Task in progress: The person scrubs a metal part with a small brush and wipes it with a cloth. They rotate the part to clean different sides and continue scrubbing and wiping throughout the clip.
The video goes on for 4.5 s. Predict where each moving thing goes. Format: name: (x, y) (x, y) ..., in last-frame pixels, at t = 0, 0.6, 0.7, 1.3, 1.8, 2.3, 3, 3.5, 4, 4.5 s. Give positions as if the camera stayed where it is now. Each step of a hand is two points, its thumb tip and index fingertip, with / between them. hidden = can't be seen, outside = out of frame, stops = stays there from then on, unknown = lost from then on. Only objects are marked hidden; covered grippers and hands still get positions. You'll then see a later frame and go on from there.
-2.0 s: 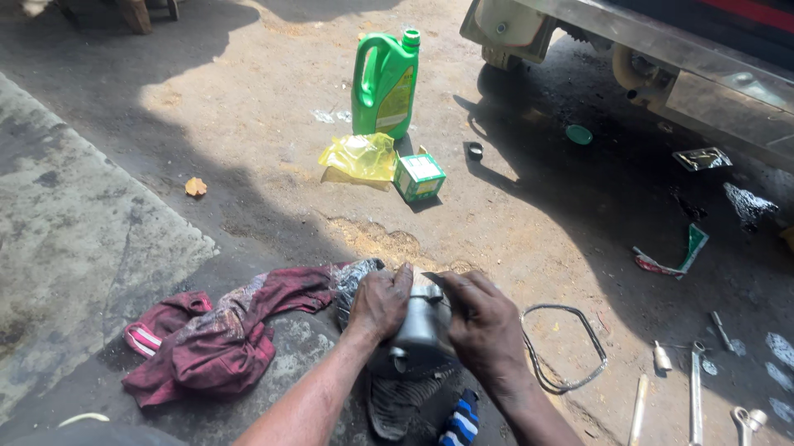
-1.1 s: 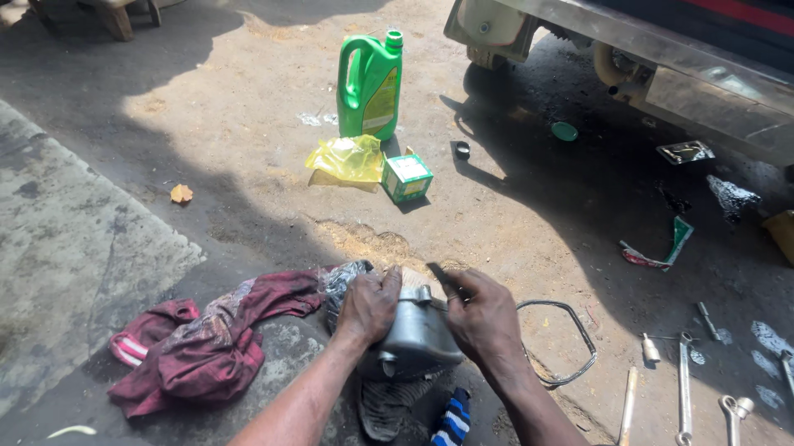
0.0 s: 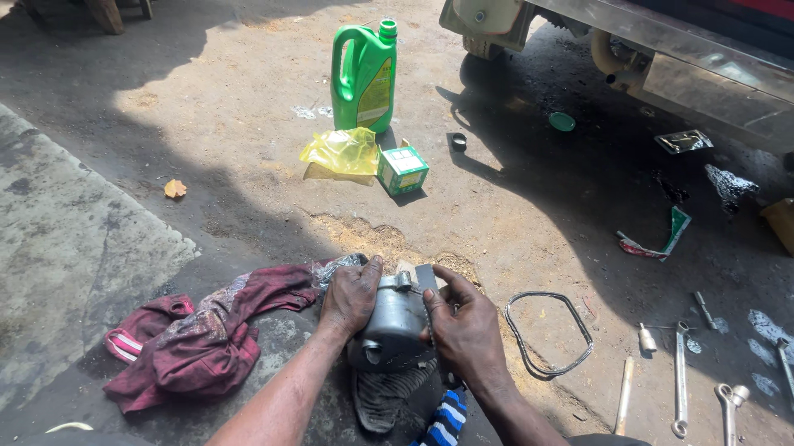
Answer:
silver metal engine cover: (393, 327) (394, 325) (403, 326) (400, 324) (407, 321) (409, 315) (411, 318) (412, 319) (414, 315) (412, 312)
flat metal scraper blade: (433, 304) (438, 318) (456, 302) (433, 297) (449, 333) (451, 328) (454, 329) (461, 331) (463, 323) (461, 324)
right hand: (423, 295)/(431, 270) (428, 276)/(425, 265) (447, 273)/(449, 258) (430, 299)/(436, 277) (437, 306)/(442, 281) stops

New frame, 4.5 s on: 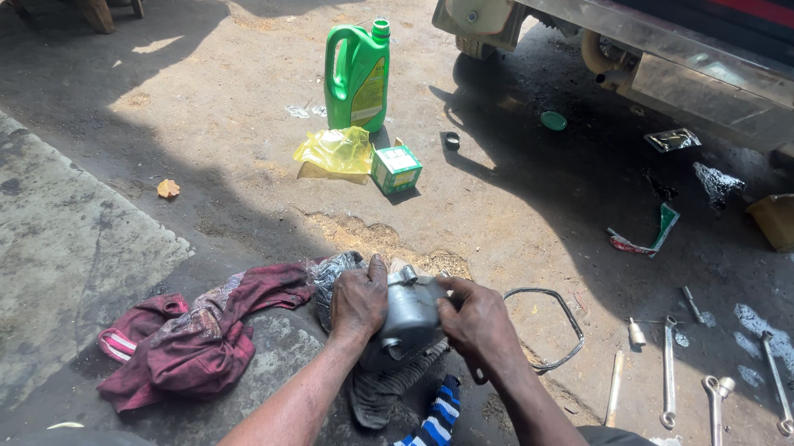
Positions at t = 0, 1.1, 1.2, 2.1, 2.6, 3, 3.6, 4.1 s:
flat metal scraper blade: (458, 328) (456, 317) (467, 298) (465, 294) (458, 297) (461, 288) stops
right hand: (440, 309)/(440, 289) (453, 289)/(452, 269) (474, 281)/(459, 262) (436, 284)/(432, 275) (428, 281)/(427, 277) (435, 277)/(434, 275) (443, 280)/(441, 273) (440, 281)/(440, 273)

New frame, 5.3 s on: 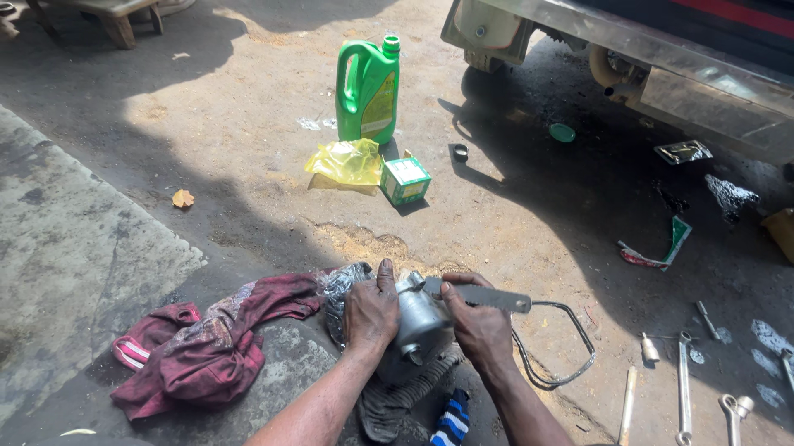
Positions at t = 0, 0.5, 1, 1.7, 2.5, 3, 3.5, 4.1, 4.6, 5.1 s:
silver metal engine cover: (419, 325) (419, 321) (429, 328) (436, 332) (423, 329) (418, 331) stops
flat metal scraper blade: (478, 295) (499, 291) (485, 272) (485, 279) (474, 280) (469, 288) (465, 288) (467, 280) (461, 278) (481, 278)
left hand: (385, 259)/(388, 308) (378, 250)/(386, 300) (418, 268)/(416, 258) (416, 283)/(431, 283) (415, 266)/(423, 270) (407, 268)/(423, 275) (405, 266)/(418, 272) (404, 266)/(417, 273) (408, 266)/(423, 273) (402, 263)/(423, 272)
right hand: (444, 288)/(442, 283) (453, 283)/(448, 270) (462, 266)/(449, 262) (461, 291)/(458, 289) (448, 282)/(445, 271) (441, 286)/(438, 276) (441, 283)/(437, 274) (439, 280)/(435, 274) (443, 279)/(436, 274) (456, 276)/(452, 274)

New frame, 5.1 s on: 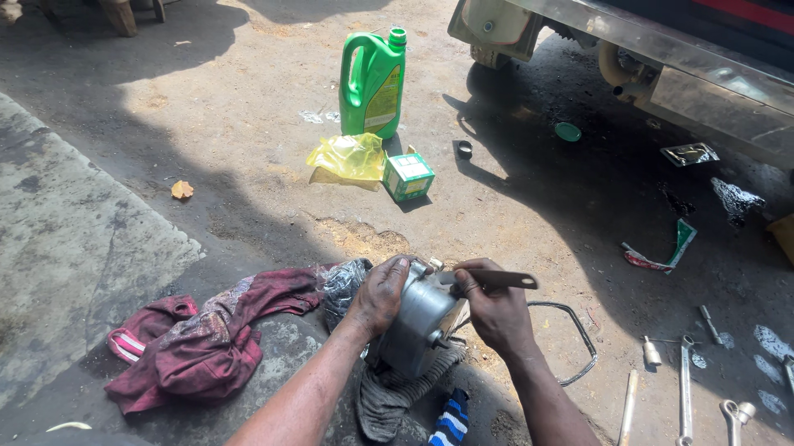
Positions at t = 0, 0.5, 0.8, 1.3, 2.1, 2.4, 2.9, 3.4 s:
silver metal engine cover: (418, 323) (413, 326) (418, 327) (416, 322) (406, 352) (427, 346) (426, 346) (426, 336)
flat metal scraper blade: (489, 279) (480, 287) (486, 276) (489, 358) stops
blue, white and black striped cloth: (450, 420) (450, 420) (450, 420) (450, 420) (433, 296) (461, 263) (459, 285) (480, 314)
left hand: (404, 260)/(426, 270) (408, 262)/(428, 271) (406, 262)/(424, 272) (411, 266)/(416, 269) (428, 273)/(439, 274) (439, 276)/(440, 289) (430, 282)/(435, 293) (432, 286)/(437, 279)
right hand: (459, 275)/(455, 272) (444, 290)/(438, 281) (460, 282)/(452, 273) (468, 386)/(496, 385) (434, 287)/(448, 251) (462, 260)/(475, 255) (448, 264)/(455, 267) (485, 284)/(475, 274)

